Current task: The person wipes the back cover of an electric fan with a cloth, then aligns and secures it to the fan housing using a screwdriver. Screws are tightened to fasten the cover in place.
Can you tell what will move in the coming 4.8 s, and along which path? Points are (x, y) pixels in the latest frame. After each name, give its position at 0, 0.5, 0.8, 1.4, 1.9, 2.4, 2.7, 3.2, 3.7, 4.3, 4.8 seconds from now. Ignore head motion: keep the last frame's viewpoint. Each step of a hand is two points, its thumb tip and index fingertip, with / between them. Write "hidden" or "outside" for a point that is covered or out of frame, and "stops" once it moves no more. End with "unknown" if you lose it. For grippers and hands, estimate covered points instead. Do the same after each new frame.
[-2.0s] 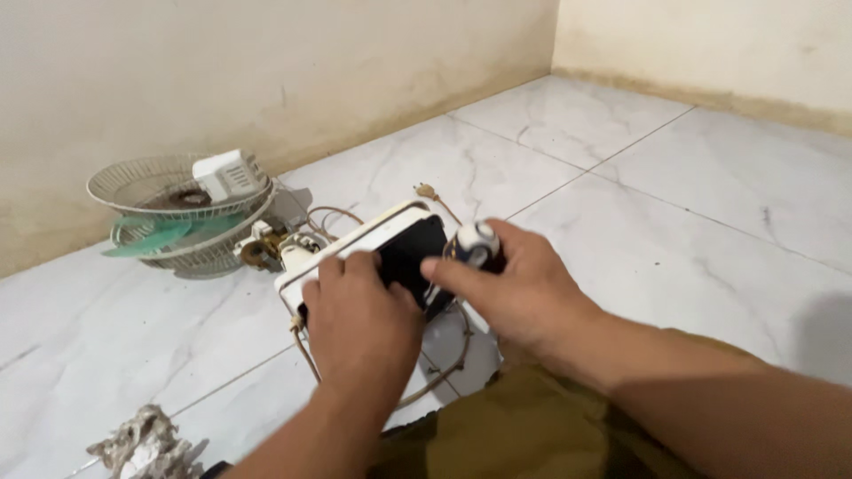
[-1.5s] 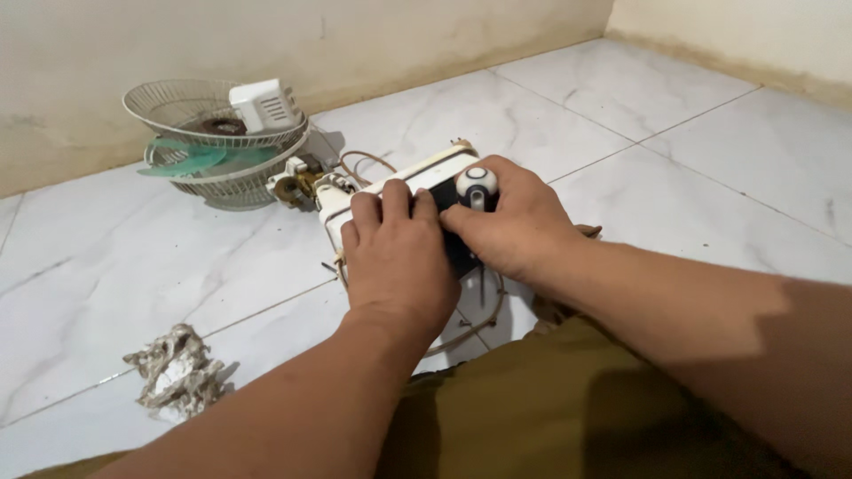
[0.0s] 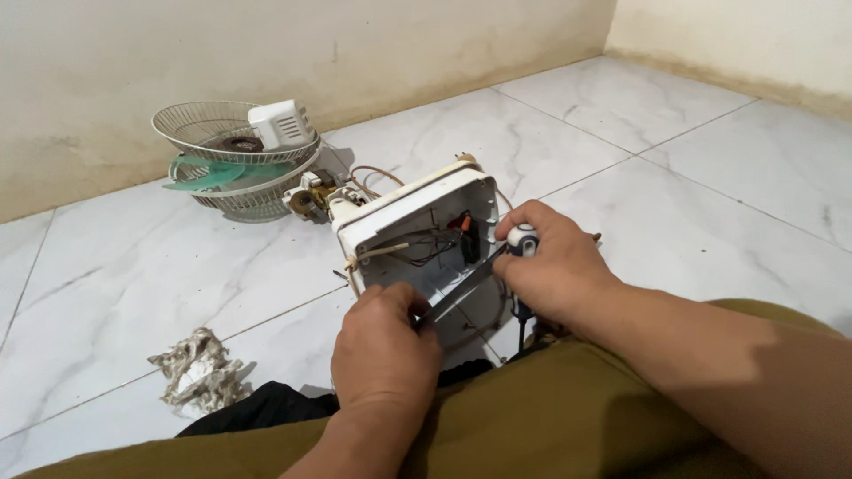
black fan cover plate: (461, 287) (492, 288) (496, 305) (504, 313) (507, 315) (507, 311) (506, 315) (510, 321) (512, 275) (461, 280) (447, 240)
screwdriver with black and white handle: (523, 269) (559, 305) (569, 318) (579, 328) hidden hidden hidden hidden hidden hidden hidden
brown cloth: (552, 330) (552, 330) (552, 330) (552, 330) (552, 330) (552, 330) (552, 330) (529, 262) (573, 210) (506, 329) (493, 311)
left hand: (422, 326)/(422, 313) (452, 349)/(445, 317) (470, 366)/(450, 317) (501, 369)/(454, 330) (503, 375)/(451, 332) (500, 376)/(453, 330) (498, 372)/(452, 331) (473, 340)/(430, 328) (451, 316)/(427, 324) (460, 252)/(500, 245) (399, 169)/(494, 181)
right hand: (501, 267)/(504, 243) (547, 246)/(549, 248) (570, 248)/(574, 254) (561, 255)/(569, 264) (538, 258)/(552, 265) (534, 253)/(545, 261) (580, 231)/(579, 242) (538, 246)/(537, 263) (621, 201)/(615, 205) (463, 241)/(465, 222) (469, 216)/(457, 166)

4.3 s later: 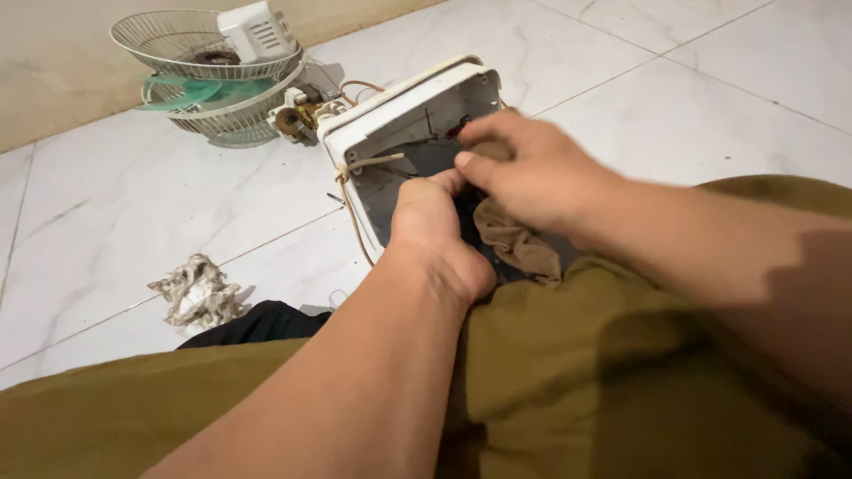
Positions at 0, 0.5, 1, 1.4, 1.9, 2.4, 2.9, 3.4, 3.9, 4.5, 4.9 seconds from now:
black fan cover plate: (466, 200) (450, 152) (489, 174) (480, 167) (501, 222) (503, 230) (463, 151) (473, 167) (508, 212) (493, 232) (576, 202)
brown cloth: (513, 233) (490, 183) (557, 188) (524, 156) (459, 66) (498, 82) (518, 90) (544, 160) (575, 229) (564, 238) (448, 167)
left hand: (465, 169)/(510, 160) (393, 65)/(504, 82) (401, 104)/(518, 111) (394, 97)/(510, 114) (448, 72)/(523, 120) (460, 83)/(513, 129) (404, 68)/(501, 91) (392, 79)/(483, 96) (436, 130)/(495, 178) (403, 179)/(425, 234) (407, 159)/(489, 156)
right hand: (469, 157)/(471, 137) (474, 120)/(461, 64) (537, 107)/(547, 83) (517, 108)/(516, 84) (499, 100)/(480, 74) (500, 124)/(487, 95) (497, 151)/(497, 124) (533, 156)/(538, 168) (563, 141)/(571, 133) (550, 168)/(559, 153) (455, 193)/(453, 180)

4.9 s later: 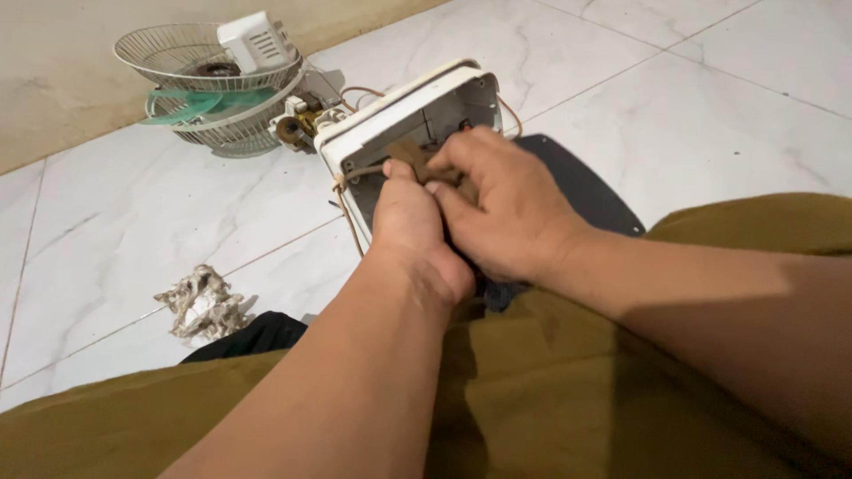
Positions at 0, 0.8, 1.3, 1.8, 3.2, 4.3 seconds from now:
black fan cover plate: (566, 193) (475, 209) (476, 238) (465, 205) (469, 190) (516, 171)
brown cloth: (423, 162) (531, 216) (418, 100) (509, 232) (564, 208) (634, 182)
left hand: (394, 156)/(478, 150) (392, 142)/(463, 163) (412, 106)/(470, 140) (424, 106)/(444, 132) (348, 132)/(370, 174) (399, 201)/(418, 171)
right hand: (443, 188)/(442, 176) (518, 141)/(517, 119) (462, 135)/(447, 101) (487, 134)/(477, 107) (574, 91)/(594, 127) (680, 23)/(690, 26)

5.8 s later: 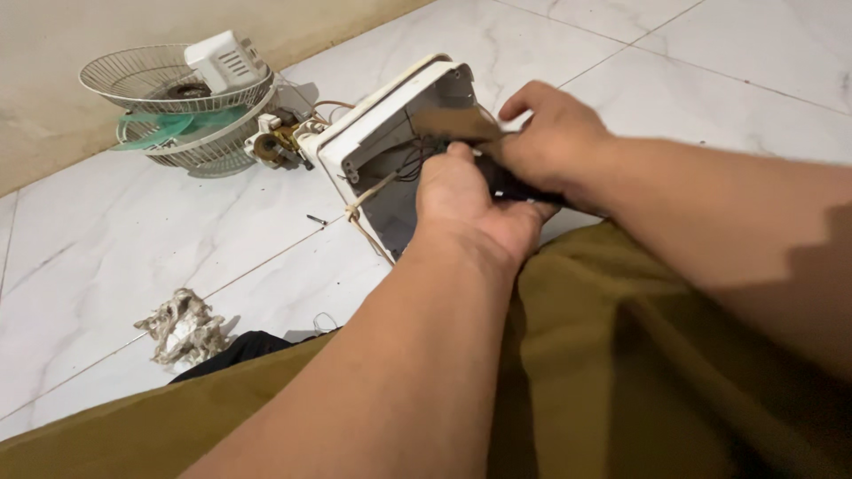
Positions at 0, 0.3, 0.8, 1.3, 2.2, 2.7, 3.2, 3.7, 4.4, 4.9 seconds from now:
black fan cover plate: (516, 184) (538, 157) (548, 152) (516, 130) (482, 140) (439, 145) (440, 150) (430, 148) (423, 148) (418, 146)
brown cloth: (459, 128) (502, 106) (499, 64) (618, 110) (592, 194) stops
left hand: (460, 149)/(505, 133) (462, 107)/(517, 96) (515, 117)/(532, 108) (437, 127)/(451, 100) (426, 201)/(405, 197) (400, 218)/(383, 217) (383, 222)/(397, 213) (427, 217)/(381, 216) (425, 209)/(369, 219) (427, 200)/(372, 219)
right hand: (493, 149)/(506, 124) (525, 133)/(519, 123) (534, 81)/(543, 71) (630, 95)/(634, 112) (546, 96)/(546, 79) (505, 109)/(503, 86) (500, 111)/(492, 98) (497, 111)/(493, 91) (487, 124)/(474, 95) (481, 120)/(476, 96)

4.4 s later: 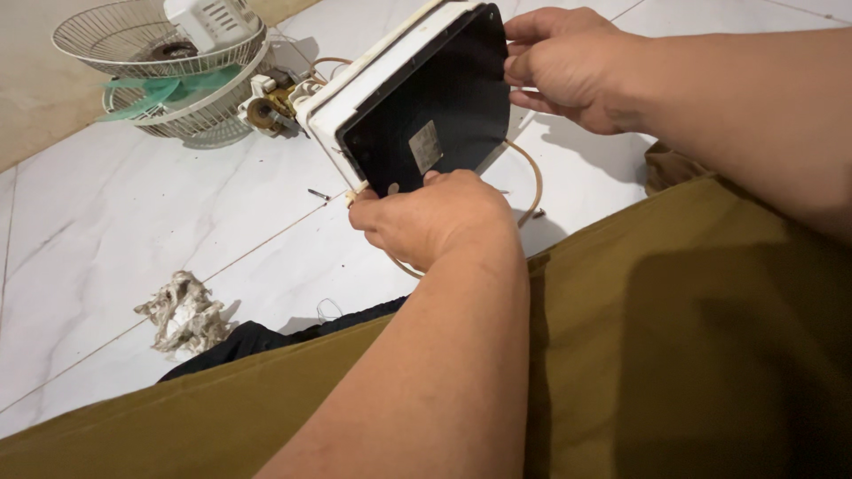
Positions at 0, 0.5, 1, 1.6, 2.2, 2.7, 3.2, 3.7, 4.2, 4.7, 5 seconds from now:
tan power cord: (534, 205) (534, 205) (534, 205) (534, 205) (534, 205) (534, 205) (482, 263) (489, 262) (477, 269) (451, 265) (451, 264)
left hand: (437, 183)/(373, 197) (440, 173)/(377, 197) (444, 178)/(377, 200) (458, 177)/(369, 192) (467, 165)/(408, 204) (410, 150)/(318, 78) (365, 197)/(351, 190) (371, 206)/(367, 200) (369, 194)/(359, 187) (349, 167)/(309, 139) (353, 167)/(294, 108)
right hand: (509, 75)/(493, 39) (502, 71)/(494, 41) (502, 71)/(496, 34) (479, 74)/(491, 32) (461, 80)/(468, 42) (461, 91)/(475, 41) (466, 96)/(474, 36) (467, 98)/(476, 34) (469, 106)/(471, 40) (473, 108)/(476, 39) (471, 108)/(486, 30)

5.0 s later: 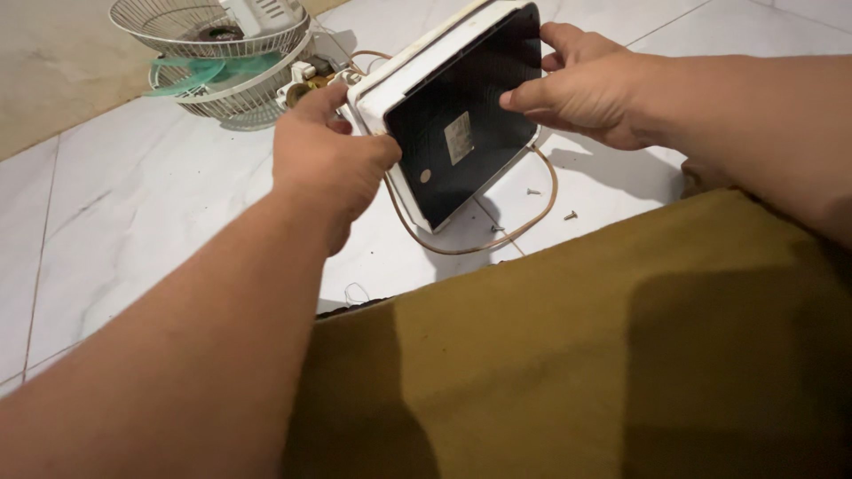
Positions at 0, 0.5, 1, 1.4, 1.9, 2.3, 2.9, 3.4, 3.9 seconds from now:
left hand: (391, 151)/(340, 90) (400, 150)/(361, 96) (385, 146)/(372, 104) (404, 129)/(346, 69) (467, 108)/(410, 66) (463, 96)/outside (462, 85)/(473, 25) (463, 77)/(450, 10) (473, 58)/(472, 8)
right hand: (508, 106)/(530, 33) (506, 108)/(514, 42) (504, 108)/(519, 36) (506, 107)/(525, 34) (501, 104)/(521, 43) (485, 91)/(483, 65) (486, 90)/(479, 78) (482, 92)/(470, 75) (478, 95)/(464, 77)

